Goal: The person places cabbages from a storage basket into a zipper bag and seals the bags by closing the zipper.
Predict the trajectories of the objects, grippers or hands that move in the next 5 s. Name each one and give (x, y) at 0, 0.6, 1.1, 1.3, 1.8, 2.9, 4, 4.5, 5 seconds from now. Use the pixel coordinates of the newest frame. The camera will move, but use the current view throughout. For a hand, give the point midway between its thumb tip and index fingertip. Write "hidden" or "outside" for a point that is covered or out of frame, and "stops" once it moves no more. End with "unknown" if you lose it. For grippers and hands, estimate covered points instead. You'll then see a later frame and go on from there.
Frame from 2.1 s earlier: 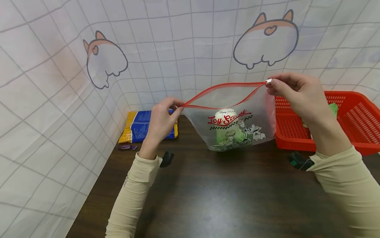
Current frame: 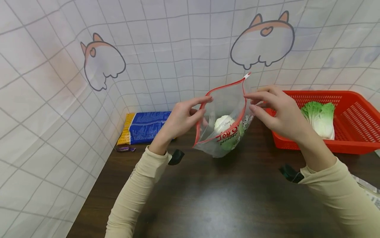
green and white napa cabbage: (228, 132) (224, 130) (224, 135) (227, 134) (215, 127) (200, 123) (205, 126) stops
left hand: (209, 106) (204, 101) (202, 101) (204, 100) (205, 118) (220, 121) (216, 126) (214, 130) (213, 126)
right hand: (245, 105) (245, 96) (244, 87) (242, 84) (241, 124) (239, 129) (242, 138) stops

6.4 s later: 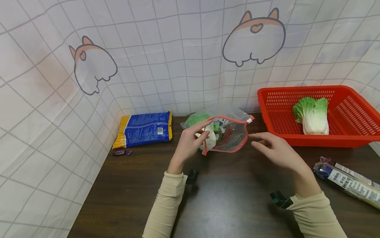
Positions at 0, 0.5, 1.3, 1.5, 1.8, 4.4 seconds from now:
right hand: (248, 138) (277, 117) (312, 88) (316, 87) (322, 89) (309, 113)

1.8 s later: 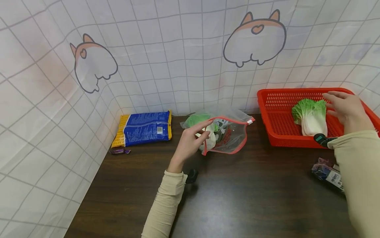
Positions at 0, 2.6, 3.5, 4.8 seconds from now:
green and white napa cabbage: (311, 117) (312, 117) (319, 115) (286, 103)
right hand: (321, 91) (308, 114) (320, 107) (288, 112)

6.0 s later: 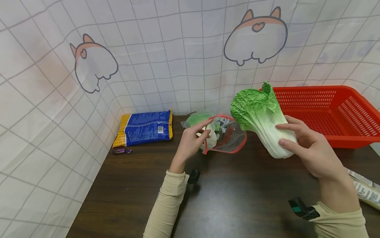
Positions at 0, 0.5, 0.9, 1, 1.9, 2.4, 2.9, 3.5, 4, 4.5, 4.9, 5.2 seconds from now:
clear Toy Story zipper bag with red seal: (221, 128) (210, 121) (208, 119) (209, 119) (219, 117) (216, 118) (218, 119) (218, 120) (218, 121) (217, 121) (215, 121) (213, 120)
green and white napa cabbage: (203, 128) (203, 128) (203, 128) (203, 128) (203, 128) (203, 128) (203, 128) (203, 128) (203, 128) (198, 124) (197, 123) (194, 123)
green and white napa cabbage: (264, 122) (247, 131) (243, 135) (244, 136) (236, 149) (241, 140) (234, 144) (235, 138) (231, 133) (226, 128) (223, 126) (220, 123)
right hand: (274, 135) (260, 143) (256, 145) (257, 146) (251, 154) (246, 144) (236, 149) (237, 137) (235, 132) (227, 125) (222, 127) (220, 129)

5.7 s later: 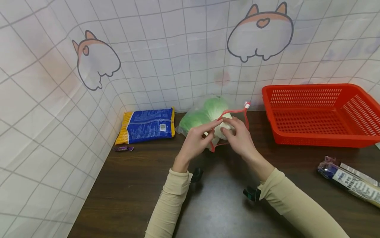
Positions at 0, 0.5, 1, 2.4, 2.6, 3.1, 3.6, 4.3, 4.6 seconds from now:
clear Toy Story zipper bag with red seal: (213, 118) (213, 124) (214, 123) (223, 116) (223, 114) (226, 109) (228, 116) (227, 120) (226, 123)
green and white napa cabbage: (195, 122) (195, 122) (195, 121) (212, 131) (212, 130) (209, 121) (208, 127) (208, 131) (207, 133)
green and white napa cabbage: (219, 116) (222, 127) (222, 127) (228, 112) (228, 109) (229, 107) (233, 119) (233, 124) (232, 127)
left hand: (216, 125) (210, 120) (210, 120) (209, 123) (202, 119) (187, 107) (184, 91) (181, 90) (182, 93)
right hand: (220, 124) (240, 124) (244, 124) (247, 88) (250, 86) (261, 85) (267, 87) (271, 91) (269, 96)

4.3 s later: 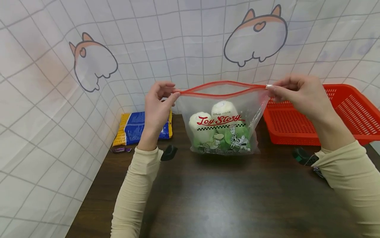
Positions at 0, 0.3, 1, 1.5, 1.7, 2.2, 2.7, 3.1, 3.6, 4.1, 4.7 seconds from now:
clear Toy Story zipper bag with red seal: (223, 120) (222, 124) (222, 125) (226, 129) (227, 130) (224, 128) (222, 128) (222, 129) (221, 129) (221, 128) hidden
green and white napa cabbage: (204, 132) (203, 134) (204, 134) (211, 144) (207, 137) (207, 136) (202, 127) (202, 127) (203, 132) (204, 136) hidden
green and white napa cabbage: (229, 124) (228, 128) (228, 130) (233, 136) (234, 138) (232, 136) (231, 137) (231, 138) (231, 138) (229, 134) hidden
left hand: (177, 91) (179, 94) (199, 88) (242, 111) (245, 110) (241, 95) (249, 102) (249, 104) (246, 106) (223, 103) unknown
right hand: (266, 92) (264, 97) (258, 99) (255, 100) (255, 100) (256, 101) (252, 102) (252, 104) (253, 106) (267, 106) unknown

